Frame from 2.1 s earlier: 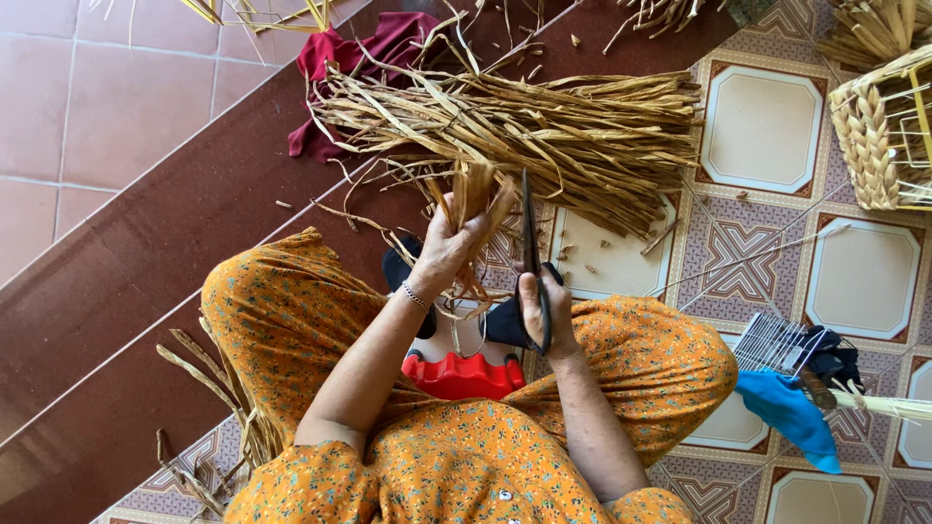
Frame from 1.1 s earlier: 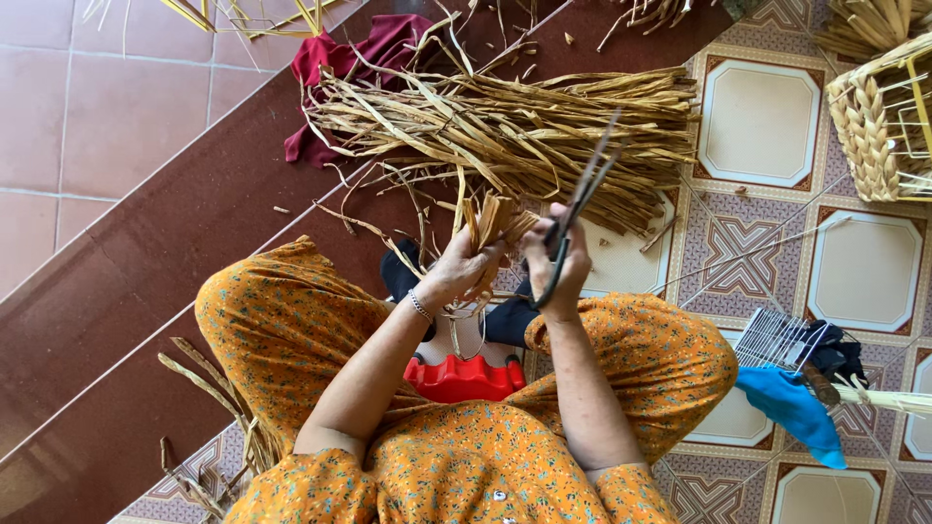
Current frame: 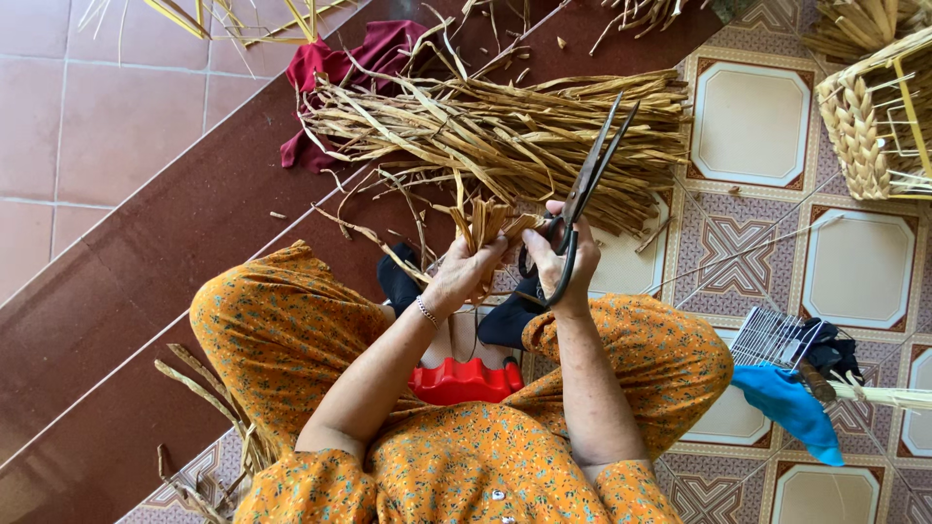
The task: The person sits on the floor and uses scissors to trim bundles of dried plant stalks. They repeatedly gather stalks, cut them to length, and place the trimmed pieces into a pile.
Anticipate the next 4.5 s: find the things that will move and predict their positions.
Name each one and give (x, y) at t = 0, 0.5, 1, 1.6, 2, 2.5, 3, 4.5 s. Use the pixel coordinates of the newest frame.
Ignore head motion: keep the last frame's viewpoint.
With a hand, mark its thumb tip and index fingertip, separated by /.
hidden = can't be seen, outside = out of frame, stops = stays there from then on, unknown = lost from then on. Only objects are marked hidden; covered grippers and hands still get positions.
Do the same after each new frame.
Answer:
large black-handled scissors: (572, 211) (538, 240) (514, 252) (525, 251) (569, 211) (580, 208) (522, 242) (565, 240)
bundle of dried stalks: (479, 236) (463, 216) (459, 210) (462, 213) (500, 230) (498, 224) (465, 206) (259, 197)
left hand: (502, 238)/(507, 236) (485, 211)/(489, 211) (482, 204)/(483, 207) (482, 211)/(487, 220) (517, 246)/(521, 214) (511, 237)/(515, 232) (481, 201)/(483, 197) (271, 188)/(171, 124)
right hand: (529, 233)/(548, 208) (530, 252)/(523, 233) (508, 269)/(505, 250) (517, 259)/(510, 257) (519, 233)/(546, 208) (537, 232)/(555, 211) (518, 267)/(512, 239) (557, 237)/(544, 251)

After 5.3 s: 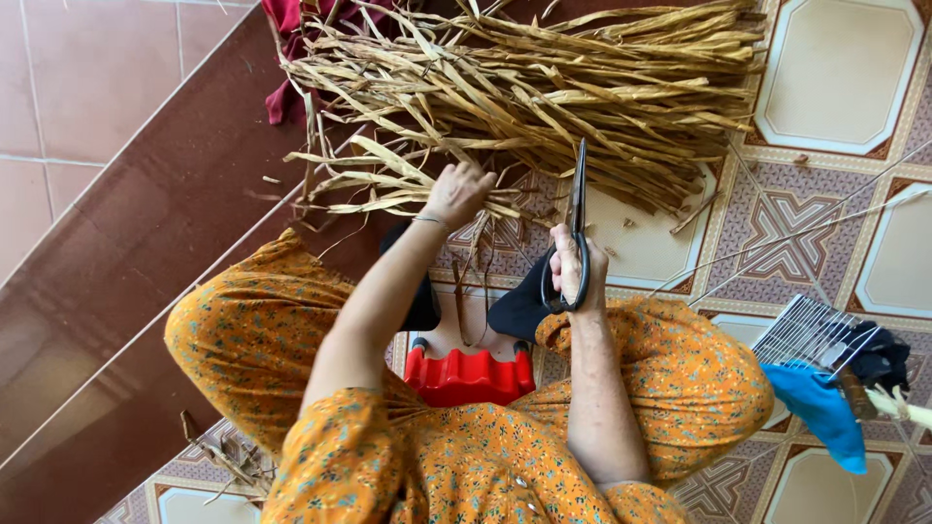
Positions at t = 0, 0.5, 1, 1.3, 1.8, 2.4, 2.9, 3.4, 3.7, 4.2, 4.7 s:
large black-handled scissors: (577, 226) (585, 230) (553, 269) (545, 267) (662, 250) (676, 221) (613, 236) (530, 288) (521, 275) (582, 194) (607, 192)
bundle of dried stalks: (422, 189) (463, 181) (472, 212) (474, 214) (385, 177) (452, 184) (500, 183) (430, 229) (433, 219) (439, 211) (310, 246)
left hand: (480, 190)/(483, 183) (508, 175)/(501, 172) (515, 214)/(512, 218) (509, 217)/(511, 223) (404, 167)/(404, 150) (530, 197)/(531, 189) (549, 187)/(549, 188) (474, 231)/(482, 231) (473, 221)/(476, 217) (471, 204)/(478, 203) (362, 233)/(373, 232)
right hand: (561, 229)/(553, 240) (575, 246)/(562, 232) (550, 298)/(539, 251) (544, 289)/(530, 266) (669, 263)/(627, 240) (684, 231)/(642, 215) (611, 263)/(593, 223) (532, 331)/(525, 263) (524, 308)/(512, 265) (559, 199)/(577, 202) (582, 205)/(627, 183)

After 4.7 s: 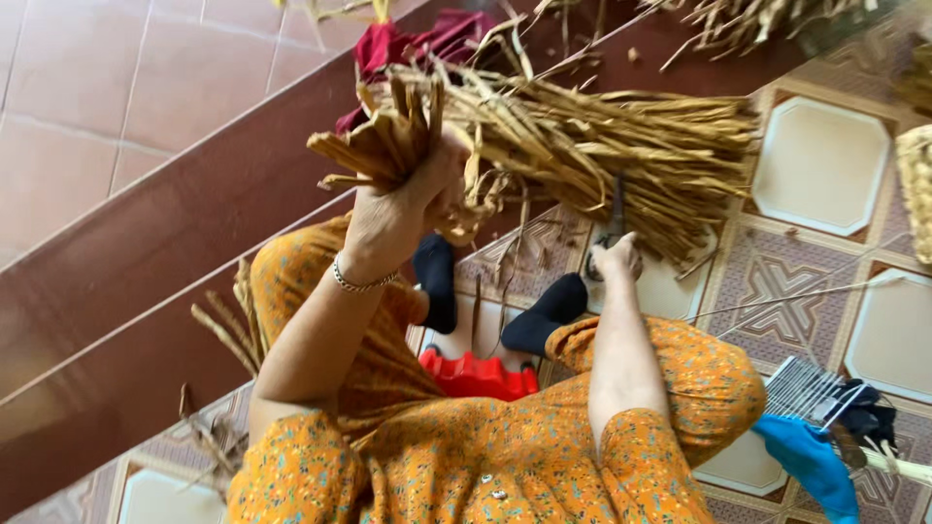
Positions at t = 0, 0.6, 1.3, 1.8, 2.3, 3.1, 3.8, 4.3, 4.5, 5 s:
large black-handled scissors: (613, 230) (610, 234) (610, 234) (610, 234) (610, 234) (610, 234) (613, 248) (613, 248) (612, 274) (585, 225)
bundle of dried stalks: (408, 157) (400, 126) (406, 148) (424, 157) (380, 136) (540, 169) (507, 168) (512, 152) (508, 149) (506, 158)
left hand: (449, 153)/(456, 154) (276, 32)/(317, 68) (196, 123)/(224, 126) (228, 126)/(258, 128) (238, 69)/(285, 79) (489, 197)/(477, 136) (507, 164)/(518, 172) (514, 152)/(522, 142) (512, 148)/(521, 145) (519, 163)/(526, 146)
right hand: (590, 240)/(630, 226) (482, 228)/(477, 210) (587, 132)/(599, 133) (608, 186)/(633, 112) (472, 178)/(475, 163) (567, 169)/(570, 167) (589, 277)/(615, 263) (602, 273)/(625, 265) (610, 295)/(612, 273) (563, 270)/(598, 213)

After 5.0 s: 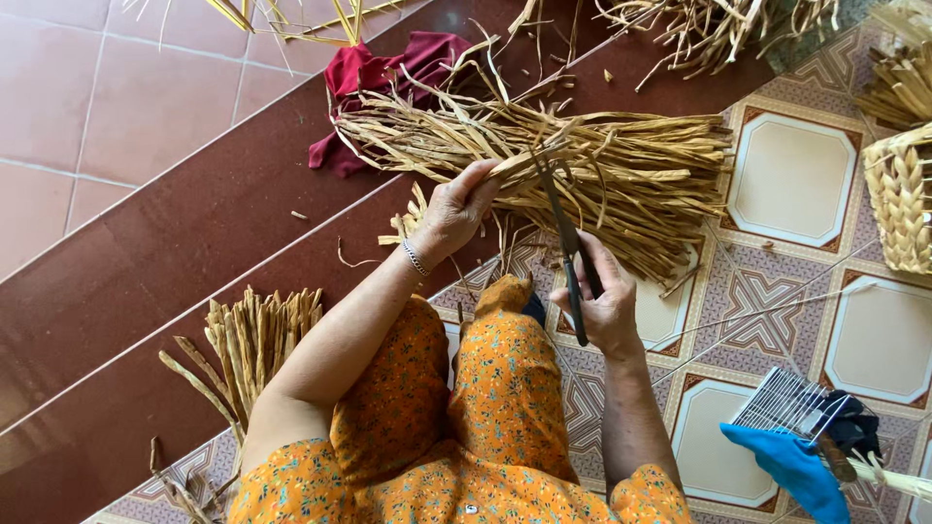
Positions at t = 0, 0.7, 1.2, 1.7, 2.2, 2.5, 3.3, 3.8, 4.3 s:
large black-handled scissors: (566, 245) (564, 237) (591, 234) (574, 262) (578, 212) (592, 215) (547, 205) (541, 238) (523, 235)
bundle of dried stalks: (484, 179) (472, 177) (466, 170) (424, 166) (425, 163) (412, 162) (404, 162) (387, 160) (401, 160)
left hand: (497, 184)/(503, 166) (489, 179)/(496, 151) (475, 173)/(479, 150) (422, 155)/(433, 161) (420, 160)/(432, 164) (403, 155)/(416, 158) (388, 151)/(403, 157) (396, 151)/(396, 157) (417, 173)/(424, 156)
right hand: (544, 294)/(578, 233) (539, 283)/(577, 218) (588, 273)/(575, 234) (605, 301)/(564, 267) (592, 229)/(558, 209) (592, 243)/(562, 218) (556, 222)/(526, 214) (547, 266)/(539, 238) (548, 260)/(507, 236)

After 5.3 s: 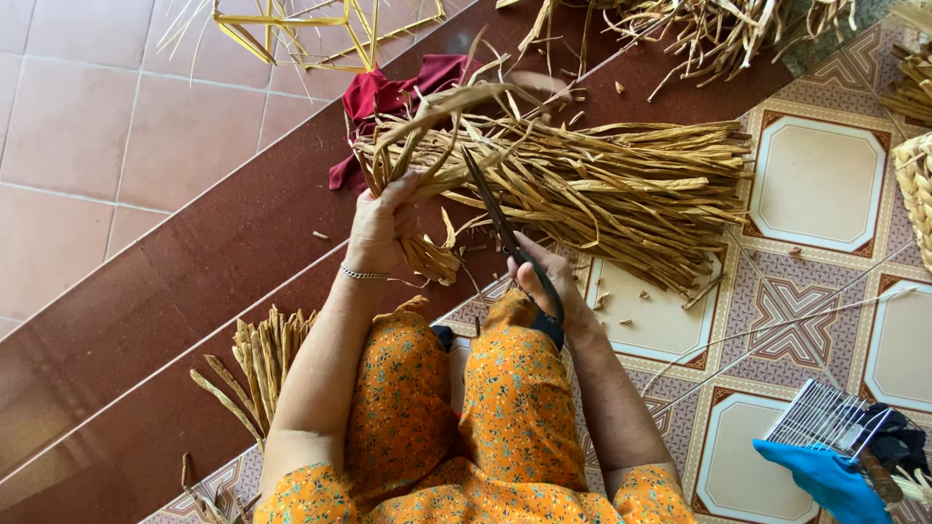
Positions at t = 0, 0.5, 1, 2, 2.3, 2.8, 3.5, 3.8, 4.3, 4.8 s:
large black-handled scissors: (513, 245) (522, 235) (534, 240) (546, 202) (536, 185) (581, 232) (550, 206) (573, 212) (540, 262) (543, 272)
bundle of dried stalks: (396, 178) (395, 185) (393, 187) (397, 185) (399, 186) (384, 187) (379, 195) (361, 188) stops
left hand: (411, 179)/(418, 182) (411, 191)/(411, 197) (408, 195)/(411, 202) (411, 196)/(410, 204) (411, 197)/(410, 204) (395, 188)/(387, 201) (385, 200)/(385, 220) (367, 187)/(372, 201) stops
right hand: (525, 270)/(510, 232) (557, 245)/(510, 239) (567, 260)/(526, 247) (525, 236)/(568, 200) (518, 203)/(541, 193) (587, 238)/(569, 241) (573, 196)/(536, 213) (586, 203)/(558, 216) (575, 260)/(521, 270) (590, 282)/(532, 288)

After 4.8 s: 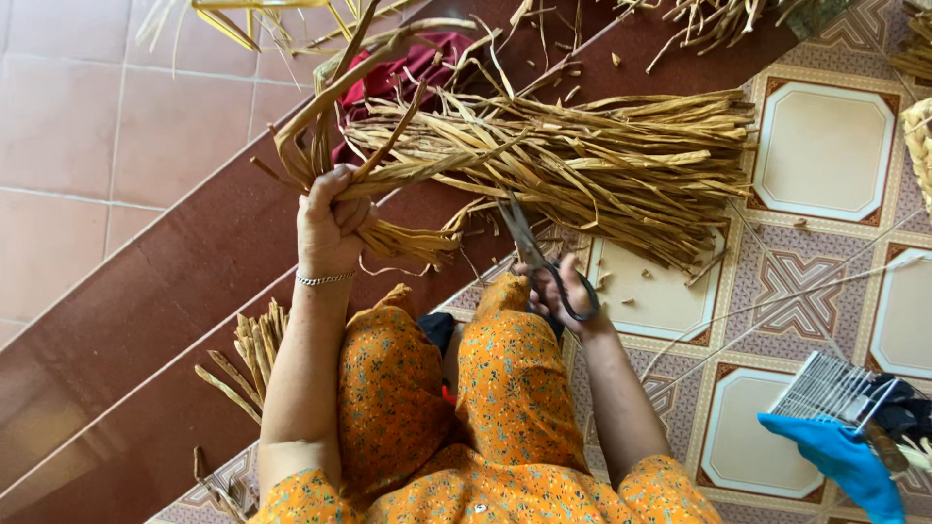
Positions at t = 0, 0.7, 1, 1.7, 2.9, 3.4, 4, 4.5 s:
large black-handled scissors: (534, 255) (531, 212) (509, 186) (422, 206) (761, 327) (710, 335) (744, 352) (744, 352)
bundle of dried stalks: (338, 178) (280, 178) (140, 262) (273, 511) hidden hidden hidden hidden
handful of dried stalks: hidden hidden hidden hidden (557, 202) (556, 246) (605, 265) (613, 267)
left hand: (339, 171)/(348, 189) (300, 173)/(280, 144) (111, 241)/(130, 251) (252, 509)/(281, 496) (551, 216)/(573, 186) (559, 257)/(553, 242) (605, 288)/(599, 264) (545, 337)/(563, 295)
right hand: (582, 263)/(525, 272) (556, 202)/(523, 215) (554, 164)/(529, 174) (495, 182)/(491, 202) (736, 321)/(734, 329) (671, 343)/(714, 340) (684, 264)/(618, 244) (659, 220)/(653, 199)

